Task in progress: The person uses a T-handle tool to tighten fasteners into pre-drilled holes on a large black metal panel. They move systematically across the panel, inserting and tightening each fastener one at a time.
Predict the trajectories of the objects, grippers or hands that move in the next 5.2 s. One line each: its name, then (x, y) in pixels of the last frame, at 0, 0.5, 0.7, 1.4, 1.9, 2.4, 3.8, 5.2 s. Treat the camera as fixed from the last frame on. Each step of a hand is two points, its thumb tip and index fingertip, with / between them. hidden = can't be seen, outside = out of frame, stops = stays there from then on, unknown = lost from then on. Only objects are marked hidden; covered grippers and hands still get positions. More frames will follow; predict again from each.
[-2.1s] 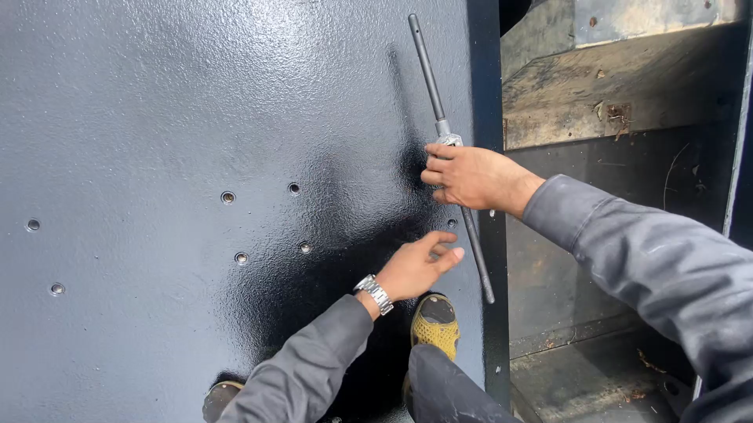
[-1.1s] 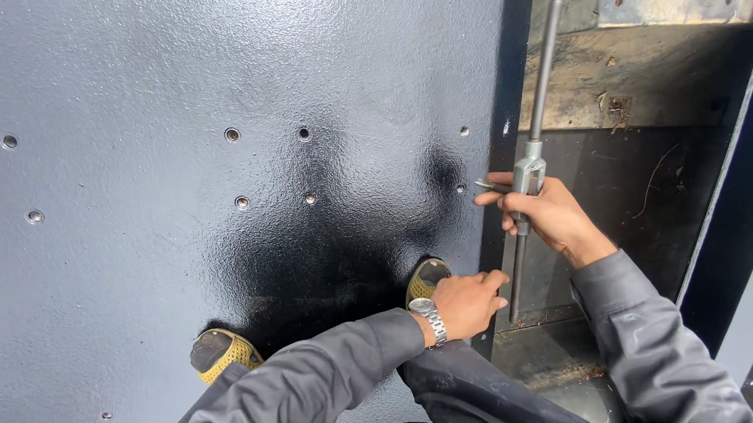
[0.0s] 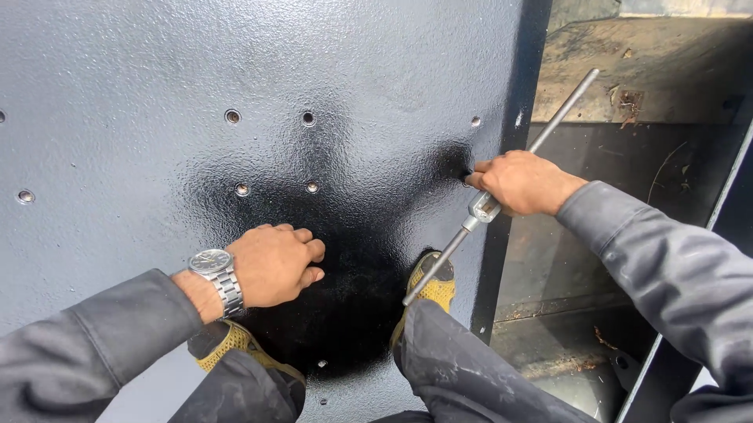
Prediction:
metal T-handle tap wrench: (492, 200) (502, 176) (500, 180) (488, 184) (490, 192) (504, 204) (477, 160) (499, 207)
left hand: (319, 276)/(315, 259) (370, 270)/(359, 269) (417, 271)/(405, 247) (338, 164)/(339, 156) (399, 256)/(390, 262) (366, 104)/(357, 104) (300, 184)/(290, 170) (261, 225)/(250, 215)
right hand: (494, 200)/(478, 186) (474, 178)/(472, 181) (482, 180)/(501, 177) (464, 201)/(474, 186) (548, 153)/(584, 123) (384, 217)/(391, 180) (412, 109)/(407, 107) (533, 97)/(514, 65)

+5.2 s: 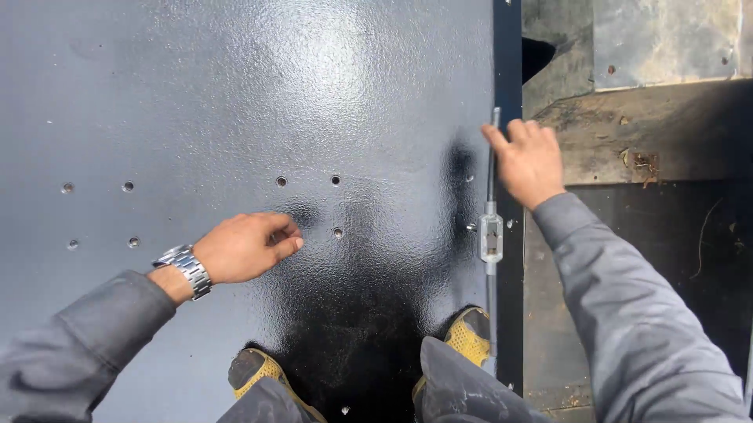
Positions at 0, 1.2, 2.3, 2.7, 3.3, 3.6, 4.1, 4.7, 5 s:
metal T-handle tap wrench: (492, 237) (505, 233) (485, 194) (454, 172) (429, 178) (368, 184) (346, 187) (343, 183) (339, 161)
left hand: (297, 245)/(290, 241) (307, 264)/(297, 268) (313, 276)/(305, 274) (304, 279)/(299, 278) (294, 298)/(300, 293) (302, 309)/(308, 304) (306, 315)/(311, 311) (331, 345)/(336, 342) (322, 291)/(331, 288)
right hand: (504, 149)/(485, 128) (465, 235)/(472, 229) (502, 201)/(495, 225) (462, 195)/(473, 192) (441, 195)/(444, 167) (370, 211)/(331, 183) (348, 190)/(326, 174) (343, 186)/(336, 176) (323, 175)/(333, 181)

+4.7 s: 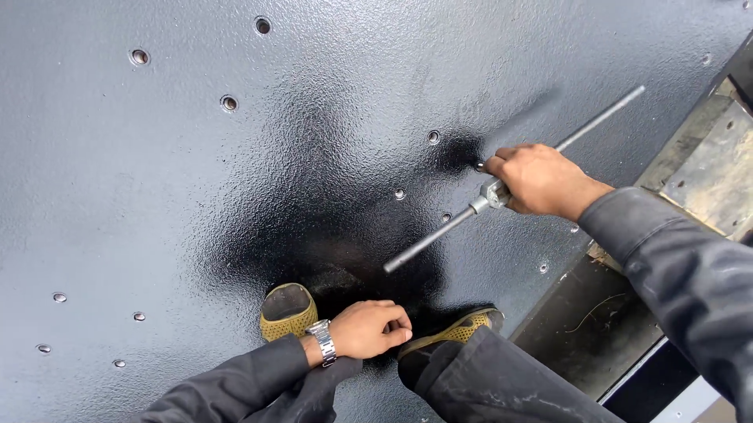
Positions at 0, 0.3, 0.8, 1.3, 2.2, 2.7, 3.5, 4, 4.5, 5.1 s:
metal T-handle tap wrench: (504, 189) (514, 164) (519, 170) (510, 180) (507, 177) (504, 179) (498, 182) (516, 176) (505, 187) (511, 188)
left hand: (408, 336)/(405, 330) (437, 289)/(435, 284) (471, 276)/(478, 281) (437, 232)/(429, 240) (413, 133)/(405, 96) (385, 185)/(376, 174) (385, 199)/(381, 189) (386, 188)/(384, 180) (367, 166)/(365, 163) (347, 174)/(347, 167)
right hand: (503, 193)/(497, 176) (484, 166)/(486, 176) (495, 157)/(492, 162) (517, 203)/(496, 154) (542, 253)/(568, 253) (566, 124)/(572, 126) (565, 119)/(578, 136) (432, 199)/(414, 207) (497, 84)/(486, 79) (584, 69)/(606, 27)

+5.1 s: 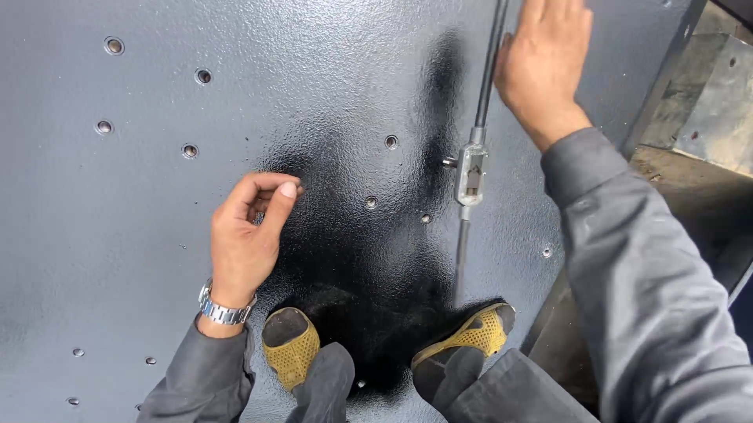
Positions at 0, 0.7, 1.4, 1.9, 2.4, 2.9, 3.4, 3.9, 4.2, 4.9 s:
metal T-handle tap wrench: (472, 173) (482, 172) (479, 171) (472, 162) (466, 175) (480, 179) (465, 250) (452, 240) (451, 228) (450, 233)
left hand: (290, 189)/(292, 182) (329, 206)/(324, 198) (333, 227)/(330, 218) (351, 232)/(346, 223) (388, 183)/(365, 181) (449, 298)/(430, 286) (453, 394)/(437, 381) (443, 383)/(428, 370) (448, 385)/(435, 371) (422, 283)/(427, 286)
right hand: (511, 42)/outside (416, 222)/(397, 183) (451, 210)/(455, 199) (477, 179)/(502, 204) (472, 169)/(471, 207) (467, 169)/(464, 164) (468, 269)/(445, 219) (461, 249)/(428, 220) (442, 237)/(437, 228) (428, 222)/(430, 223)

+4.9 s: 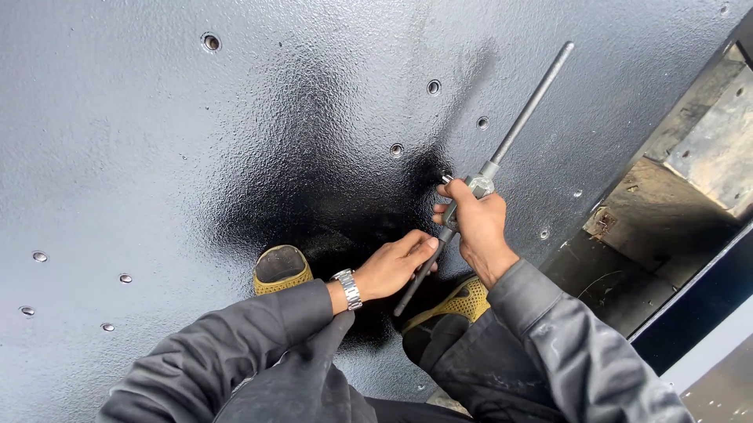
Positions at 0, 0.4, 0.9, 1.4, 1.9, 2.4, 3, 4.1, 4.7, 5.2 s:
left hand: (432, 245)/(433, 248) (412, 208)/(399, 202) (401, 245)/(390, 235) (382, 224)/(370, 208) (424, 175)/(413, 157) (346, 129)/(334, 118) (355, 153)/(347, 142) (383, 155)/(377, 145) (391, 169)/(388, 157) (391, 180)/(387, 170)
right hand: (451, 184)/(449, 186) (462, 221)/(462, 159) (475, 183)/(455, 212) (558, 191)/(575, 187) (372, 180)/(365, 145) (385, 249)/(367, 261) (508, 197)/(513, 218) (536, 138)/(544, 110) (473, 184)/(470, 157) (464, 195)/(457, 153)

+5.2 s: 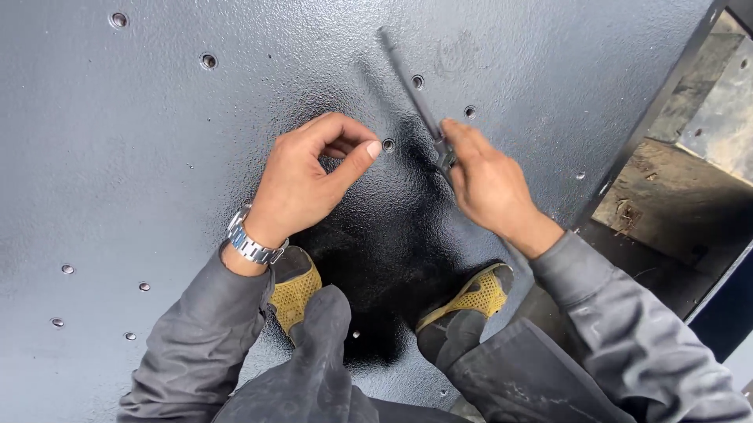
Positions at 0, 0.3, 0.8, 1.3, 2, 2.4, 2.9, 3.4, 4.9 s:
metal T-handle tap wrench: (453, 170) (461, 184) (465, 184) (471, 178) (423, 159) (415, 153) (404, 142) (410, 147) (400, 154)
left hand: (374, 146)/(371, 140) (353, 147)/(349, 140) (404, 184)/(396, 172) (311, 134)/(302, 130) (287, 183)/(277, 176) (254, 270)/(246, 263) (270, 206)/(265, 201) (290, 220)/(285, 215) (376, 243)/(376, 234)
right hand: (455, 168)/(443, 128) (457, 232)/(440, 230) (439, 181)/(456, 170) (459, 184)/(455, 177) (410, 167)/(388, 149) (404, 162)/(386, 153) (399, 159)/(392, 149) (395, 154)/(382, 146) (385, 137)/(396, 145)

